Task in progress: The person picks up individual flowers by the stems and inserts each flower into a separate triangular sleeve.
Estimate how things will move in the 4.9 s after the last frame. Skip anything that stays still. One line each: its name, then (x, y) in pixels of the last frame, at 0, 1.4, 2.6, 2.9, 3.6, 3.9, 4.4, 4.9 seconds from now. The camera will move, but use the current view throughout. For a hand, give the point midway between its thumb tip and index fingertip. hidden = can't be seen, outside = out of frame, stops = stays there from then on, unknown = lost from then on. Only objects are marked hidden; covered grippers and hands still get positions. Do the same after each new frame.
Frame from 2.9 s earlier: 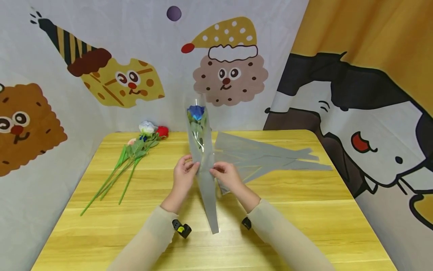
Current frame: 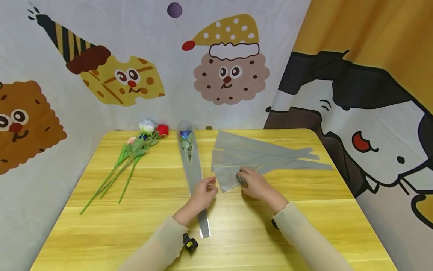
clear gray triangular sleeve: (259, 167) (261, 171) (260, 170) (260, 170) (260, 170) (260, 172) (263, 178) (266, 182)
left hand: (217, 183) (220, 181) (223, 172) (223, 174) (221, 172) (216, 173) (215, 173) (211, 173)
right hand: (240, 181) (239, 180) (228, 171) (228, 171) (228, 172) (228, 174) (229, 171) (231, 171)

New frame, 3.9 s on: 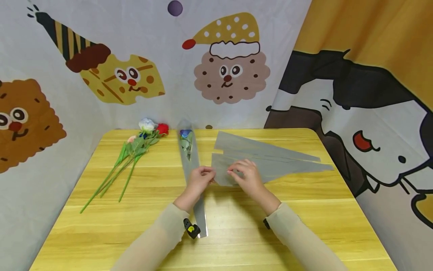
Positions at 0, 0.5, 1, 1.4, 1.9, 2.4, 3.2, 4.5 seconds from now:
white rose with green stem: (132, 151) (132, 151) (132, 151) (132, 151) (132, 152) (131, 152) (91, 135) (156, 149)
clear gray triangular sleeve: (260, 171) (263, 177) (266, 181) (273, 183) (279, 183) (279, 183) (279, 184) (266, 183)
left hand: (216, 173) (216, 172) (212, 172) (169, 168) (117, 176) (119, 182) (141, 155) (197, 161)
right hand: (228, 173) (229, 170) (231, 170) (240, 169) (246, 170) (247, 170) (247, 168) (230, 169)

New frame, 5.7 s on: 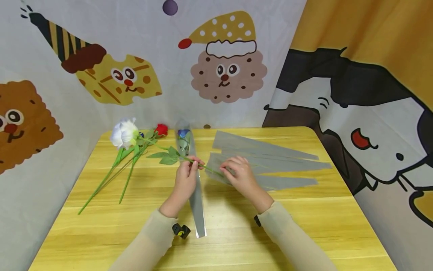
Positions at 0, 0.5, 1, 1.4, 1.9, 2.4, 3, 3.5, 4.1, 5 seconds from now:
white rose with green stem: (169, 152) (176, 155) (185, 157) (185, 160) (191, 163) (193, 164) (196, 165) (197, 165) (195, 163) (201, 165)
left hand: (200, 161) (202, 163) (206, 165) (206, 165) (206, 169) (210, 169) (209, 169) (204, 168) (203, 166) (198, 163)

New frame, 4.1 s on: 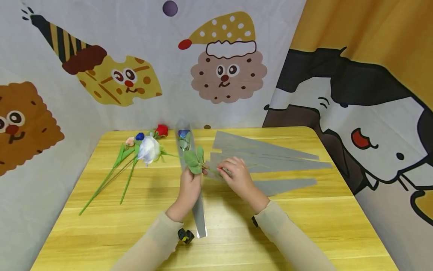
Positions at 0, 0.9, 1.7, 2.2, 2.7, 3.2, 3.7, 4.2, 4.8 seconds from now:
white rose with green stem: (196, 163) (201, 165) (212, 168) (216, 168) (218, 170) (221, 170) (227, 171) (231, 172) (237, 169)
clear gray triangular sleeve: (256, 183) (256, 182) (255, 179) (254, 178) (253, 178) (252, 177) (251, 177) (252, 177) (256, 174)
left hand: (203, 166) (199, 163) (200, 165) (199, 161) (199, 162) (199, 161) (204, 164) (204, 164) (190, 162)

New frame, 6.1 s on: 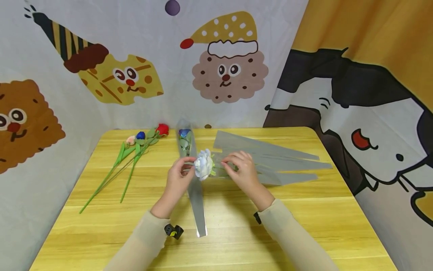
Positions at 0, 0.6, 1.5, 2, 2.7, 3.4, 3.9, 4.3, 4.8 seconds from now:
white rose with green stem: (245, 170) (248, 171) (250, 171) (251, 172) (253, 172) (254, 173) (256, 169) stops
left hand: (196, 165) (202, 166) (207, 167) (208, 168) (213, 170) (211, 169) (213, 176) (215, 173) (210, 170)
right hand: (223, 164) (222, 164) (221, 165) (220, 165) (219, 165) (219, 164) (224, 159) (222, 161) (234, 151)

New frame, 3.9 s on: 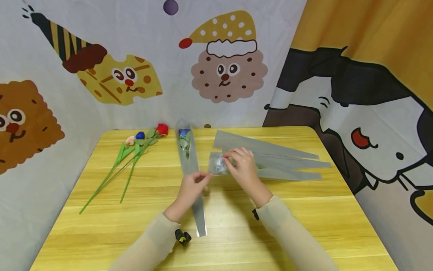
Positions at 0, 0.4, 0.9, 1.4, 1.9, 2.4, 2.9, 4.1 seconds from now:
white rose with green stem: (256, 169) (256, 168) (255, 167) (249, 164) (230, 157) (210, 151) (205, 158) (202, 166)
clear gray triangular sleeve: (258, 170) (258, 170) (256, 169) (250, 166) (232, 159) (214, 156) (209, 165) (202, 176)
left hand: (213, 176) (214, 173) (210, 170) (201, 163) (200, 151) (212, 160) (202, 162) (199, 174)
right hand: (224, 159) (221, 161) (233, 151) (253, 159) (242, 153) (223, 153) (218, 167) (214, 169)

